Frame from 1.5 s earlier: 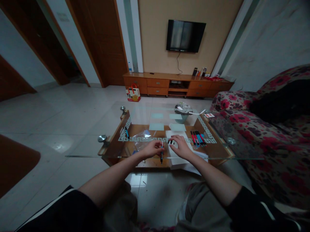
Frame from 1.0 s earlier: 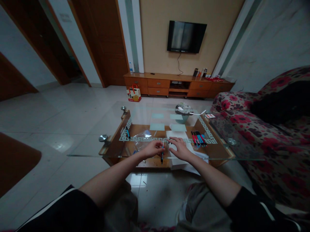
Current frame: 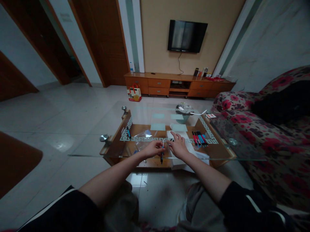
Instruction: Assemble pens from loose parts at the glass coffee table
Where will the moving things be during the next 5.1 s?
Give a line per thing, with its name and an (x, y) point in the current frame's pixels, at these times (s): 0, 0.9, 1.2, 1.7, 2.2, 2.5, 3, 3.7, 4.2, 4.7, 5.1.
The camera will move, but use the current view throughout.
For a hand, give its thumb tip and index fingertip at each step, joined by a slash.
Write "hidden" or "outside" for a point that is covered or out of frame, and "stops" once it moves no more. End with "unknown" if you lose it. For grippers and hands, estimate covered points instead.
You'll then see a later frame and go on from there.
left hand: (167, 150)/(165, 149) (167, 151)/(164, 149) (167, 152)/(165, 150) (168, 154)/(167, 152) (169, 154)/(167, 153) (169, 154)/(167, 153) (169, 154)/(166, 150) (168, 153)/(168, 143) (168, 153)/(167, 145) stops
right hand: (171, 146)/(167, 142) (170, 145)/(169, 145) (172, 137)/(170, 137) (170, 139)/(170, 138) (170, 140)/(170, 139) (169, 140)/(169, 140) (168, 143)/(168, 139) (170, 143)/(169, 138) (175, 141)/(175, 137) (174, 141)/(172, 139) (175, 137)/(174, 136)

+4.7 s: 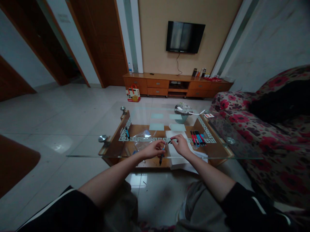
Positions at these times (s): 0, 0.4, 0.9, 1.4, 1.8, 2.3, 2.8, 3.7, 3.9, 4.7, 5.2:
blue and black pen: (162, 155) (162, 154) (161, 155) (161, 155) (161, 155) (161, 153) (160, 152) (161, 150) stops
black pen front section: (170, 142) (169, 137) (168, 139) (167, 141) (167, 143) (166, 146) (164, 148) hidden hidden hidden hidden
left hand: (166, 153)/(166, 145) (166, 153)/(165, 146) (166, 153)/(166, 148) (166, 153)/(166, 150) (166, 153)/(165, 150) (166, 152)/(165, 150) (166, 152)/(165, 150) (166, 153)/(164, 152) (166, 152)/(165, 150) stops
right hand: (172, 141)/(171, 139) (174, 136)/(172, 136) (173, 136)/(171, 135) (172, 137)/(170, 136) (170, 139)/(168, 138) (168, 142)/(167, 140) (167, 144)/(167, 145) (166, 145)/(169, 148) (166, 145)/(169, 148) (166, 144)/(169, 151) (167, 145)/(168, 147)

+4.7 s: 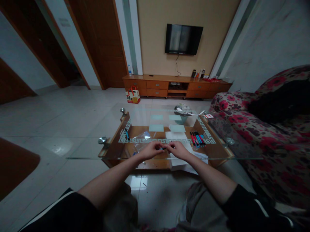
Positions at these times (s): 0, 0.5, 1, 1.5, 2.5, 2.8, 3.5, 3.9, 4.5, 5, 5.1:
black pen grip sleeve: (171, 143) (171, 143) (171, 143) (171, 143) (171, 143) (171, 143) (171, 142) (171, 138) (167, 142) (164, 145) (164, 145)
right hand: (166, 145)/(169, 152) (167, 146)/(168, 148) (167, 147)/(168, 147) (167, 145)/(169, 149) (166, 145)/(169, 151) (175, 135)/(170, 141) (173, 143)/(170, 140) (175, 137)/(173, 136) (171, 140)/(169, 139) (167, 144)/(167, 145) (167, 145)/(167, 146)

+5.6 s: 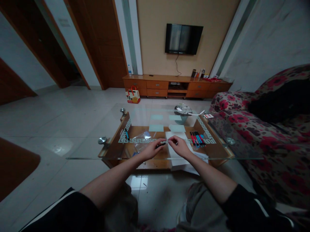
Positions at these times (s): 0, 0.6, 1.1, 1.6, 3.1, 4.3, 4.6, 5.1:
left hand: (164, 147)/(167, 141) (164, 146)/(166, 147) stops
right hand: (170, 142)/(169, 141) (174, 146)/(172, 143) (174, 146)/(173, 145) (174, 144)/(173, 142) (166, 146)/(165, 146) (166, 145)/(167, 147) (167, 144)/(168, 148) (169, 140)/(170, 146)

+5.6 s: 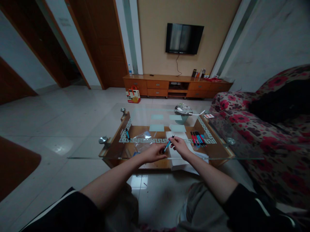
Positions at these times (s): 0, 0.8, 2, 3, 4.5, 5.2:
blue and black pen: (168, 144) (168, 145) (204, 139) hidden hidden hidden
blue and black pen: (128, 135) (128, 135) (130, 132) (159, 141) (160, 144) (160, 144)
left hand: (167, 156)/(170, 148) (169, 161)/(169, 149) (130, 138)/(132, 136) (157, 144)/(159, 142) (161, 145)/(159, 145) (161, 146)/(159, 145)
right hand: (170, 138)/(169, 142) (167, 142)/(166, 141) (205, 138)/(203, 137) (169, 139)/(167, 142) (166, 141)/(166, 148) (166, 142)/(165, 148)

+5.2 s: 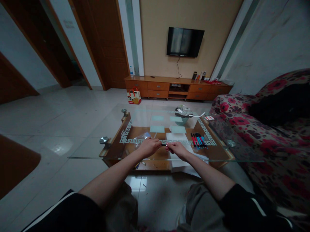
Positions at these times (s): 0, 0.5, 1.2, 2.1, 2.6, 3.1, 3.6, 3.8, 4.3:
small silver pen tip: hidden hidden (167, 145) (168, 142) (177, 141) hidden hidden hidden hidden
right hand: (166, 143)/(166, 149) (166, 143)/(165, 149) (167, 143)/(167, 146) (169, 142)/(169, 142) (178, 144)/(176, 141) (177, 142)/(177, 138) (165, 145)/(167, 151) (166, 145)/(167, 151) (167, 145)/(167, 146)

